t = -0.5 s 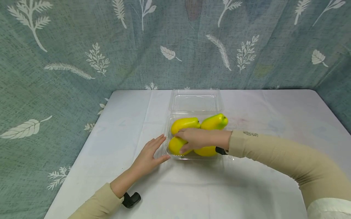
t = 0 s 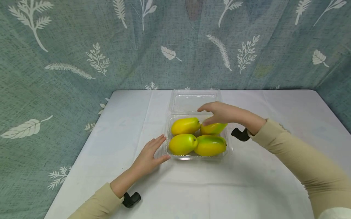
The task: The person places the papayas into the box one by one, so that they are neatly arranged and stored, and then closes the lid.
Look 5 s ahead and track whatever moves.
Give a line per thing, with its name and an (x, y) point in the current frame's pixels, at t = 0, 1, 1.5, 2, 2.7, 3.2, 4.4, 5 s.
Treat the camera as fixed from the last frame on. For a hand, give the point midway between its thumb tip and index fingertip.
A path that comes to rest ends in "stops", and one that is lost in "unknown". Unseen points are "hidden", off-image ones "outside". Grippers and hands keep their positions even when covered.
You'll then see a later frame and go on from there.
right hand: (193, 119) (214, 120) (232, 113) (232, 107) (220, 105) (217, 106) (219, 92) (227, 81)

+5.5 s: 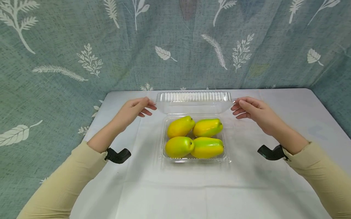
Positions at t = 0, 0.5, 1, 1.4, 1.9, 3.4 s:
clear plastic clamshell box: (194, 128) (195, 134) (195, 136) stops
left hand: (148, 103) (149, 130) (152, 147) (153, 153) (153, 153) (155, 161)
right hand: (228, 104) (228, 131) (225, 147) (223, 154) (222, 156) (218, 155)

